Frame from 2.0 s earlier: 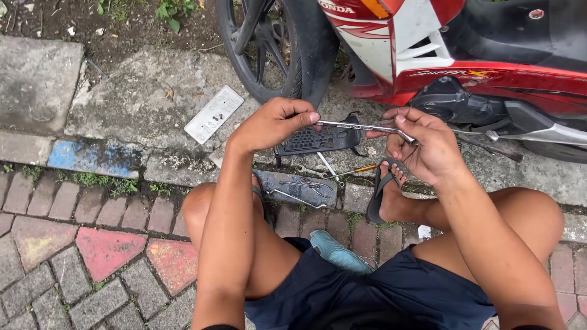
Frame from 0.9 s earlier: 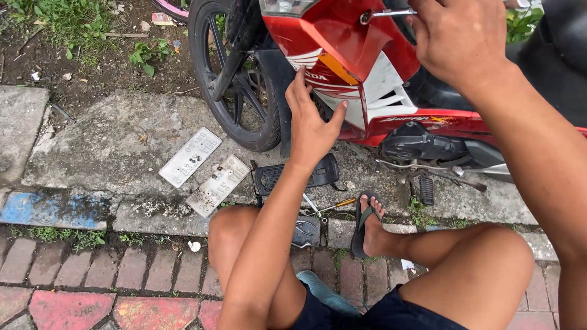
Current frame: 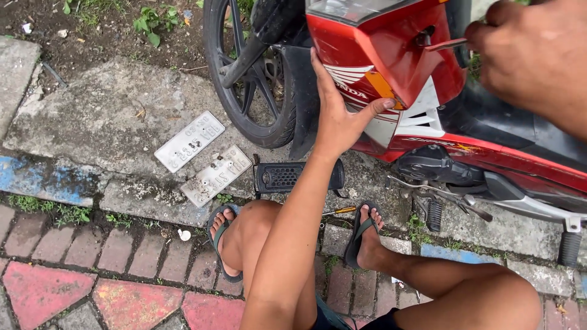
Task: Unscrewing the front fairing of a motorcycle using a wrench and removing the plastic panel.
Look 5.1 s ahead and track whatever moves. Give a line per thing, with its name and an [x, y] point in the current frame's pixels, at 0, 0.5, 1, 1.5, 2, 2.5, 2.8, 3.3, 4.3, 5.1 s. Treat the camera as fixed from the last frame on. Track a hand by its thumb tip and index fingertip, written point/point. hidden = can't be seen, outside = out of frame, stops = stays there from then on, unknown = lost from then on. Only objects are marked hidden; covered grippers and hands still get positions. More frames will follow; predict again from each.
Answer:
long offset ring wrench: [468, 40] [456, 30] [472, 24] [475, 24] [477, 24] [478, 20] [471, 53] [466, 42] [456, 65] [471, 21]
left hand: [387, 102]/[308, 52] [403, 101]/[304, 56] [408, 92]/[312, 57] stops
right hand: [493, 48]/[492, 44] [481, 39]/[497, 42] [503, 33]/[487, 24] unknown

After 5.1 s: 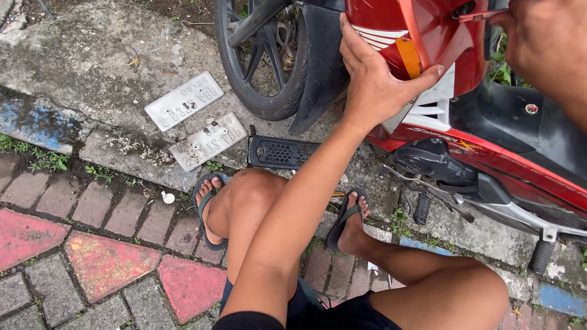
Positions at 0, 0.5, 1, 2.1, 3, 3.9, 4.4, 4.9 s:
long offset ring wrench: [504, 13] [509, 23] [512, 30] [494, 59] [475, 16] [474, 93] [469, 115] [466, 109]
left hand: [438, 74]/[341, 18] [434, 75]/[338, 20] [434, 74]/[339, 19] [437, 70]/[347, 15] [438, 72]/[345, 16] [443, 73]/[347, 16] [418, 87]/[352, 48] [440, 164]/[442, 147]
right hand: [495, 9]/[525, 22] [499, 20]/[518, 36] [497, 29]/[512, 40] [484, 41]/[490, 39] [460, 10]/[458, 25] [498, 88]/[492, 77] [499, 113]/[491, 101] [491, 118]/[485, 105]

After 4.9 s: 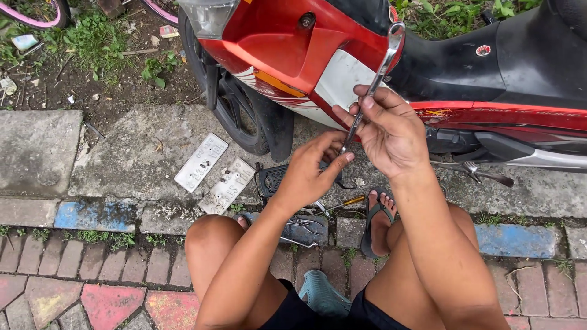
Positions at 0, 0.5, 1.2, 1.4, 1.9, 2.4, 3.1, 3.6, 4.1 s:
long offset ring wrench: [371, 93] [299, 170] [252, 238] [250, 250] [262, 228] [282, 217] [282, 217] [282, 217] hidden
left hand: [349, 156]/[347, 139] [276, 182]/[287, 178] [236, 256]/[240, 250] [235, 245]/[234, 237] [246, 224]/[244, 219] [258, 203]/[249, 201] [541, 52]/[555, 36] outside outside
right hand: [365, 100]/[358, 91] [391, 137]/[385, 117] [393, 197]/[385, 187] [413, 184]/[404, 172] [402, 217]/[394, 200] [442, 263]/[429, 232] outside outside outside

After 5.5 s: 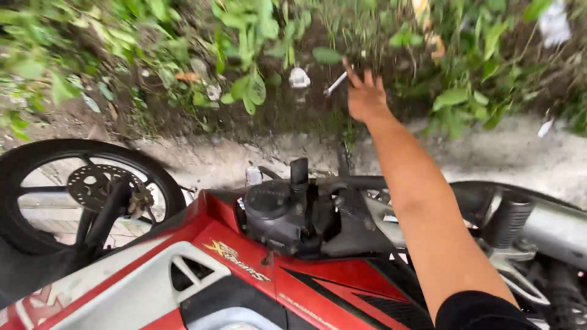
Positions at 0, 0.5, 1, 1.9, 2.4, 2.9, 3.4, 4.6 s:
small combination wrench: [337, 82] [349, 91] [386, 97] outside outside outside outside outside
right hand: [358, 101]/[352, 85] [360, 104]/[363, 102] [397, 128]/[396, 118] outside outside outside outside outside

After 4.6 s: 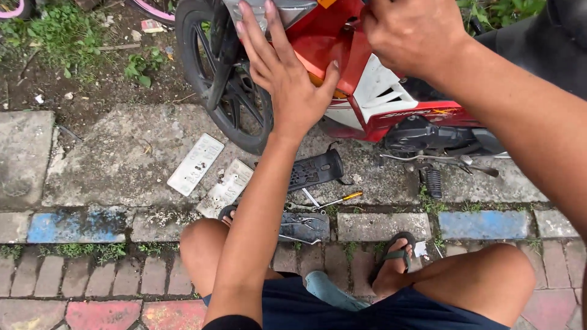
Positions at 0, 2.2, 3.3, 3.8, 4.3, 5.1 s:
small combination wrench: [365, 18] [373, 17] [418, 45] [425, 93] [419, 103] [430, 74]
left hand: [335, 57]/[269, 12] [339, 65]/[250, 64] [354, 64]/[306, 60] [355, 21]/[345, 41] [351, 30]/[343, 34] [345, 83]/[305, 66]
right hand: [385, 19]/[381, 21] [400, 19]/[389, 11] [425, 51]/[422, 48] [430, 102]/[425, 101] [424, 106]/[422, 103] [432, 74]/[426, 68]

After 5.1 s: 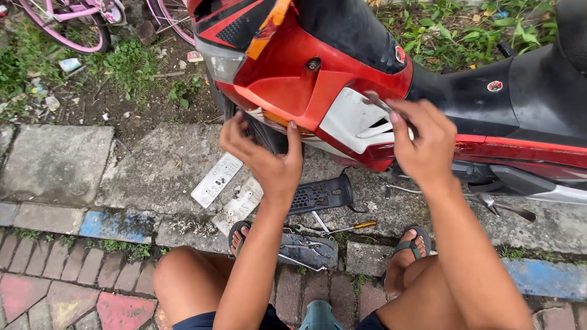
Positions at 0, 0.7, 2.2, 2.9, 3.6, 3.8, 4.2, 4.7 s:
small combination wrench: [389, 110] [322, 63] [340, 80] [341, 54] [340, 60] [326, 64] [320, 59] [337, 85]
left hand: [292, 120]/[245, 106] [278, 125]/[207, 97] [273, 127]/[219, 106] [273, 130]/[222, 108] [272, 130]/[222, 108] [271, 130]/[222, 108] [271, 131]/[222, 109] [283, 126]/[221, 106]
right hand: [391, 110]/[384, 104] [343, 52]/[334, 60] [348, 93]/[348, 85] [350, 46]/[354, 40] [348, 58]/[343, 50] [334, 48]/[336, 60] [333, 43]/[337, 53] [339, 89]/[349, 91]

